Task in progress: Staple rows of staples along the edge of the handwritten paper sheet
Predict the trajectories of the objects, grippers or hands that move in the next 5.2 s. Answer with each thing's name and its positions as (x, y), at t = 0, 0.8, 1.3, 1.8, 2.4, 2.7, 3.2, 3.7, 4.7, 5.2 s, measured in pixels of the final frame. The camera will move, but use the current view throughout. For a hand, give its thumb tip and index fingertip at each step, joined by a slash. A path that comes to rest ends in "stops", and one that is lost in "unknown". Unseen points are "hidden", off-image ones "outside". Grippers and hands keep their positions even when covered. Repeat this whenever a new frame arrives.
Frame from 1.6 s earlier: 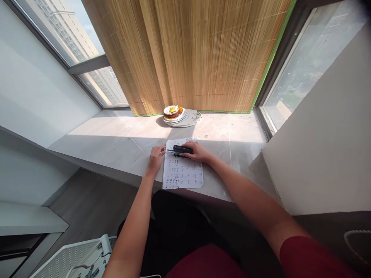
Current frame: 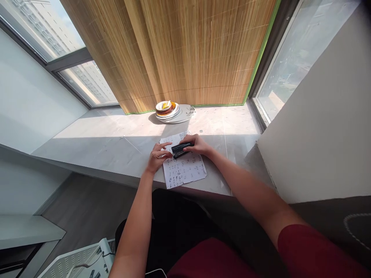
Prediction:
black stapler: (182, 149) (178, 151) (191, 136) (206, 140) (199, 143) (195, 144) (193, 145) (193, 146) (200, 143) (204, 143)
left hand: (172, 155)/(172, 156) (173, 154)/(164, 153) (168, 148)/(167, 146) (182, 157)/(184, 152) (192, 165)/(197, 154) (194, 167)/(198, 154) (194, 168)/(199, 154) (195, 168)/(199, 154) (189, 161)/(190, 153) (176, 142)/(176, 138)
right hand: (182, 150)/(179, 145) (178, 152)/(175, 147) (191, 136)/(189, 133) (208, 140)/(204, 137) (198, 145)/(190, 140) (197, 145)/(187, 142) (195, 146)/(186, 144) (195, 146)/(187, 144) (202, 145)/(197, 142) (208, 144)/(204, 143)

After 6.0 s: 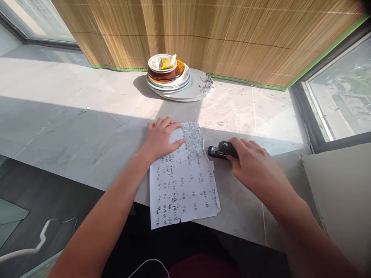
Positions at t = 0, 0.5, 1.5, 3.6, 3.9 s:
black stapler: (224, 151) (224, 150) (224, 149) (175, 157) (175, 157)
handwritten paper sheet: (183, 175) (181, 175) (182, 175) (171, 165) (171, 165)
left hand: (184, 140)/(182, 128) (183, 141)/(185, 143) (190, 159)/(189, 144) (88, 131)/(89, 138) (68, 141)/(69, 148)
right hand: (229, 153)/(227, 151) (228, 153)/(226, 151) (230, 153)/(230, 154) (158, 122)/(167, 111) (132, 129)/(133, 117)

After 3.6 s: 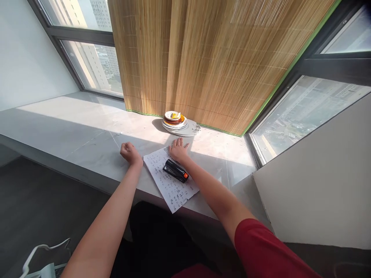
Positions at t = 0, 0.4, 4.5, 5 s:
left hand: (127, 144)/(127, 149) (115, 149)/(113, 153) unknown
right hand: (169, 145)/(174, 140) (155, 146)/(155, 140) (185, 169)/(184, 166) (185, 169)/(184, 166)

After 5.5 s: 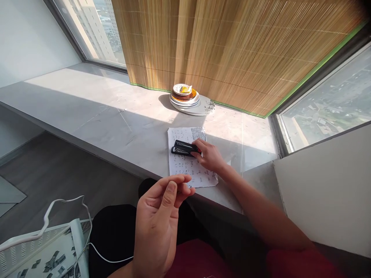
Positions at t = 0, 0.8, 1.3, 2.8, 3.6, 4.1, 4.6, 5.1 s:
black stapler: (185, 148) (194, 139) (188, 144) (182, 149) (187, 145) stops
strip of staples: hidden hidden hidden hidden (153, 152) (171, 158) (174, 153) hidden
left hand: (175, 179)/(182, 178) (180, 162)/(177, 156) (179, 163)/(174, 148) (156, 141)/(163, 140) (163, 147)/(159, 144) (187, 159)/(177, 157) (182, 152)/(178, 152) (162, 122)/(168, 119)
right hand: (193, 152)/(192, 149) (199, 143)/(199, 140) (202, 137)/(199, 138) (189, 157)/(179, 157) (188, 147)/(189, 143) (178, 172)/(175, 163) (195, 149)/(187, 150) (210, 134)/(211, 137)

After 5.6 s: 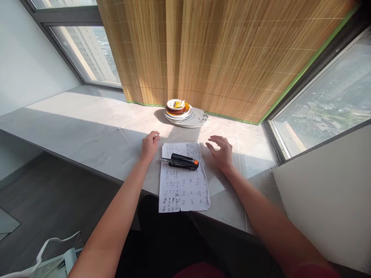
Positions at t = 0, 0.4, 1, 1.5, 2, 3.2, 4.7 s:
black stapler: (183, 162) (182, 162) (182, 162) (186, 161) (192, 168) (214, 162) (208, 161)
left hand: (158, 137)/(161, 136) (162, 153)/(161, 148) (169, 160)/(170, 158) (170, 162)/(173, 159) (178, 169)/(177, 167) (193, 180)/(210, 170) (199, 185)/(209, 171)
right hand: (208, 143)/(206, 141) (181, 167)/(177, 155) (183, 166)/(177, 155) (186, 164)/(182, 155) (195, 171)/(188, 161) (220, 164)/(209, 154) (215, 165)/(202, 156)

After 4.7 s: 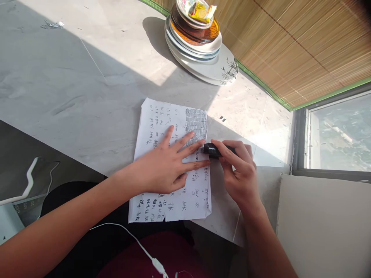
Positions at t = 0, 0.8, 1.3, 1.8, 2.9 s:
right hand: (224, 157)/(211, 140) (224, 157)/(211, 141) (225, 156)/(211, 143) (225, 157)/(211, 143) (222, 161)/(204, 143)

